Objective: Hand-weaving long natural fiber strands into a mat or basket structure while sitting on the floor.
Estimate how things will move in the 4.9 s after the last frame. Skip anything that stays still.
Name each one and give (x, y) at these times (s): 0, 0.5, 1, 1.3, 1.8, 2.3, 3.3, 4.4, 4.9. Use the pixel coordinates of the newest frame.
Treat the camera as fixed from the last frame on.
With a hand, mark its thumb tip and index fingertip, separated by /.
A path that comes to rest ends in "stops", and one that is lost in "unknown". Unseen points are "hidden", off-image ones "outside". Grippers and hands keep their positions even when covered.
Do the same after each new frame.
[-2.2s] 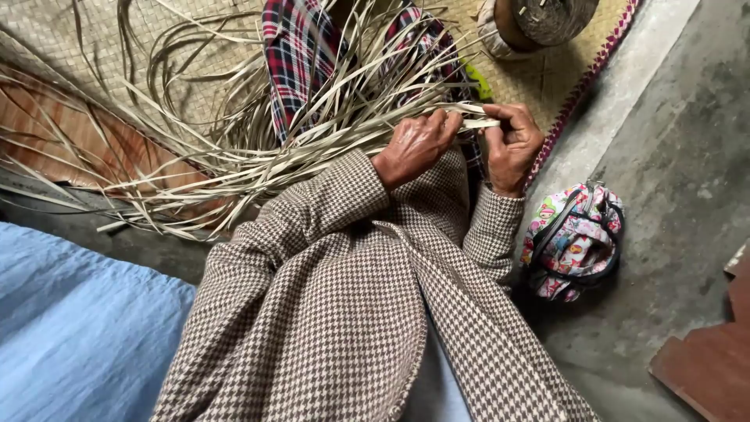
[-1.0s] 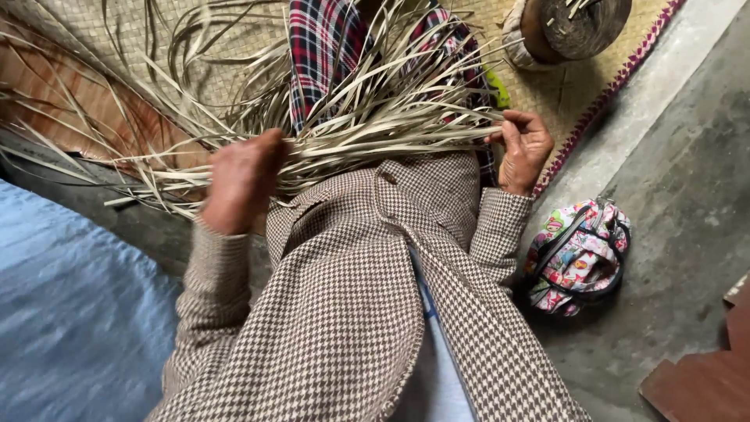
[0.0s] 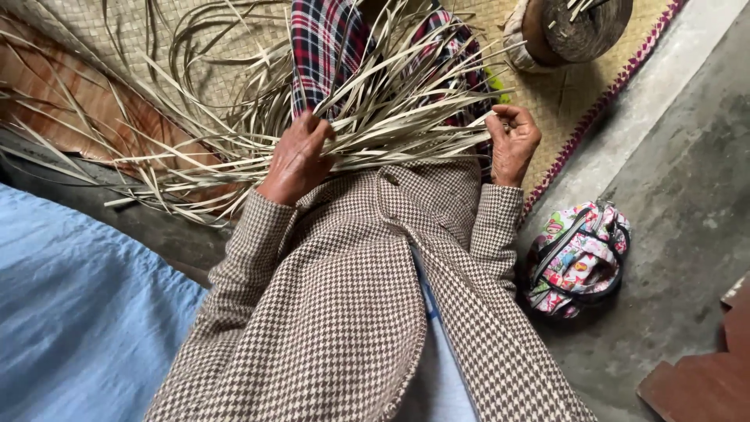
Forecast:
left hand: (332, 154)/(329, 137) (357, 90)/(350, 90) (393, 129)/(383, 117) (392, 140)/(387, 122) (427, 133)/(422, 121) (419, 129)/(414, 119) (426, 151)/(425, 148) (461, 139)/(469, 134) (475, 152)/(472, 155)
right hand: (484, 113)/(496, 106) (516, 84)/(515, 82) (453, 55)/(453, 14) (462, 63)/(466, 52) (502, 63)/(492, 57) (548, 76)/(539, 63) (480, 152)/(476, 139) (507, 127)/(507, 118) (509, 130)/(512, 126)

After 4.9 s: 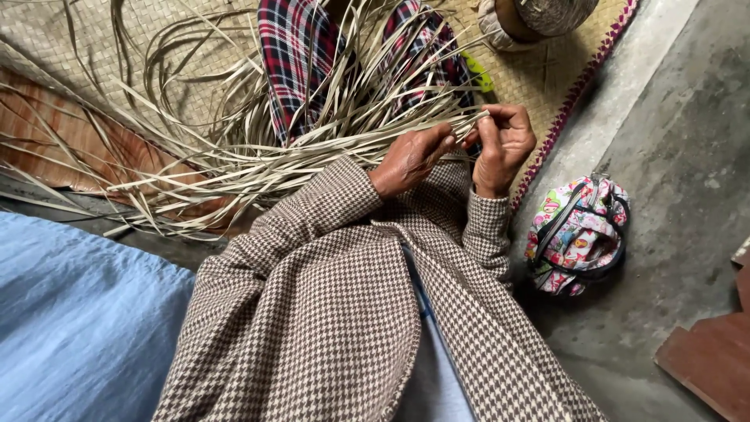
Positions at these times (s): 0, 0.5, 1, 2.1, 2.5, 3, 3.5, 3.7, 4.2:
bundle of straight pale fiber strands: (332, 148) (327, 151) (330, 150) (323, 152) (309, 155) (290, 162) (297, 167) (296, 167) (318, 164)
bundle of long curling fiber strands: (349, 90) (349, 90) (349, 90) (349, 90) (344, 97) (337, 102) (359, 100) (361, 107) (352, 114)
left hand: (452, 140)/(451, 144) (445, 156)/(446, 147) (457, 150)/(459, 138) (393, 157)/(394, 154) (375, 141)/(373, 131) (346, 130)/(339, 114) (363, 124)/(347, 99) (372, 133)/(354, 103) (312, 82)/(264, 62)
right hand: (483, 114)/(486, 110) (481, 115)/(487, 127) (453, 129)/(459, 130) (430, 132)/(416, 131) (430, 144)/(420, 139) (402, 158)/(413, 165) (402, 155)/(405, 160) stops

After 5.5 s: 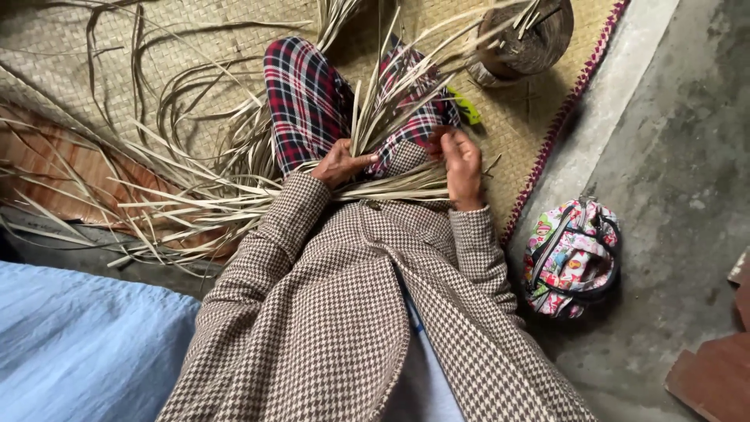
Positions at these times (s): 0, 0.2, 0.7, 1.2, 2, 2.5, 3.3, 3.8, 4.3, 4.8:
bundle of long curling fiber strands: (366, 135) (369, 137) (370, 141) (372, 142) (374, 142) (374, 144) (382, 143) (343, 156) (347, 148) (352, 155)
few long pale fiber strands: hidden hidden hidden hidden hidden hidden hidden (473, 100) (493, 142) (486, 86)
left hand: (387, 160)/(377, 160) (383, 167)/(374, 167) (378, 171)/(363, 174) (378, 170)/(361, 172) (383, 175)/(373, 174) (378, 175)/(372, 175) (384, 175)/(378, 155) (275, 140)/(275, 143) (274, 172)/(277, 190) (281, 172)/(283, 188)
right hand: (446, 132)/(435, 131) (454, 120)/(454, 105) (519, 101)/(540, 66) (549, 107)/(563, 74) (466, 102)/(464, 75) (445, 96)/(437, 101) (440, 112)/(429, 127) (470, 113)/(456, 129) (554, 102)/(538, 111) (469, 94)/(466, 89)

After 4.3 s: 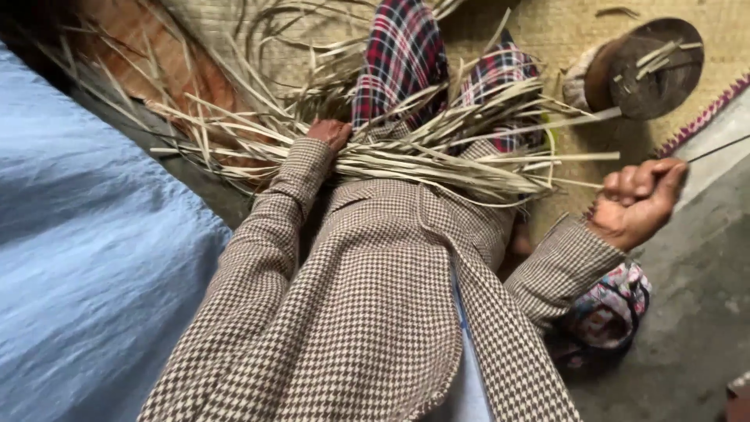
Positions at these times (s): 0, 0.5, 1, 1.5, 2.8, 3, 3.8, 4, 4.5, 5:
bundle of long curling fiber strands: (428, 131) (435, 139) (441, 137) (439, 137) (434, 138) (438, 137) (437, 141) (439, 138) (445, 138) (447, 138)
few long pale fiber strands: (598, 186) (627, 129) (570, 117) (554, 126) (510, 134) (500, 128) (591, 160) (608, 180) (518, 130) (511, 131)
right hand: (689, 173)/(664, 175) (606, 130)/(602, 124) (526, 130)/(523, 121) (548, 130)/(534, 140) (589, 144)/(534, 126) (530, 147)/(512, 119) (669, 159)/(654, 163) outside (645, 142)/(645, 120) (614, 123)/(609, 114)

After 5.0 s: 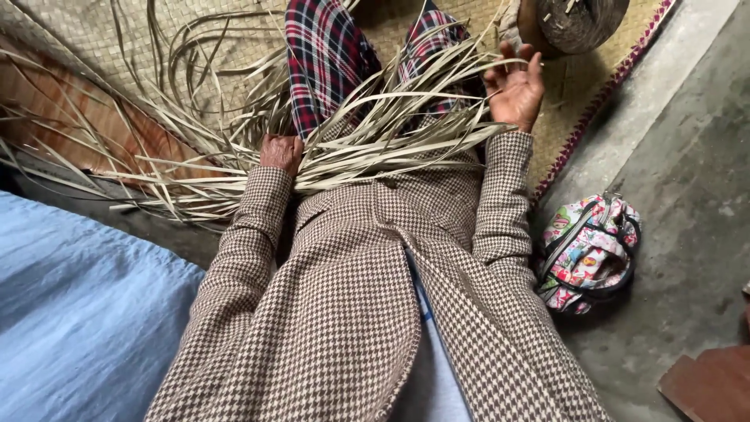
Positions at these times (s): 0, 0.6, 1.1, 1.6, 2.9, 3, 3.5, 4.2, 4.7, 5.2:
bundle of long curling fiber strands: (375, 121) (377, 124) (381, 123) (379, 122) (386, 103) stops
few long pale fiber strands: (439, 94) (414, 107) (506, 99) (448, 88) (624, 8) (567, 30) (329, 123) (335, 90) (328, 92) (312, 104)
left hand: (298, 139)/(293, 159) (301, 137)/(295, 153) (298, 142)/(294, 162) (297, 137)/(294, 157) (278, 105)/(277, 102) (296, 103)/(298, 96) (341, 115)/(370, 122) (147, 63)/(180, 54) (119, 78)/(140, 63) (94, 100)/(89, 86)
right hand: (535, 58)/(529, 50) (426, 93)/(416, 95) (608, 65)/(610, 66) (539, 73)/(534, 59) (738, 15)/outside (596, 11)/(565, 50) (352, 177)/(362, 178) (498, 119)/(499, 121) (519, 112)/(522, 116) (525, 114)/(530, 114)

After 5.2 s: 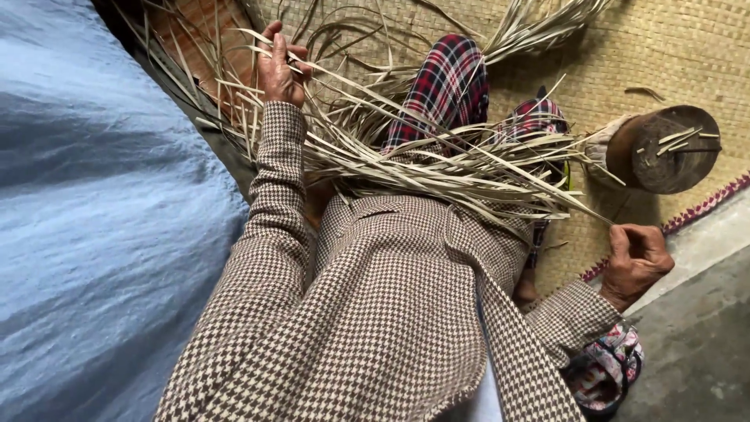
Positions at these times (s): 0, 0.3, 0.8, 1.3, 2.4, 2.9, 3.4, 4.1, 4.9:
bundle of straight pale fiber strands: (387, 172) (387, 172) (387, 172) (387, 172) (387, 172) (414, 174) (414, 176) (414, 177) (409, 182)
bundle of long curling fiber strands: (463, 155) (463, 155) (463, 155) (463, 155) (463, 155) (463, 155) (463, 155) (479, 167) (495, 170)
few long pale fiber strands: (445, 129) (439, 141) (443, 168) (421, 142) (446, 159) (438, 159) hidden hidden hidden
left hand: (275, 36)/(277, 24) (260, 38)/(263, 24) (264, 40)/(277, 31) (219, 29)/(230, 18) (288, 81)/(270, 101) (519, 168)/(513, 138) (527, 225)/(524, 195) (509, 244)/(532, 214) (496, 231)/(496, 218)
right hand: (617, 229)/(622, 231) (618, 233)/(623, 238) (663, 297)/(646, 287) (623, 239)/(631, 247) (608, 202)/(625, 189) (582, 227)/(590, 208) (593, 199)/(581, 196) (581, 201)/(557, 185) (608, 237)/(599, 224)

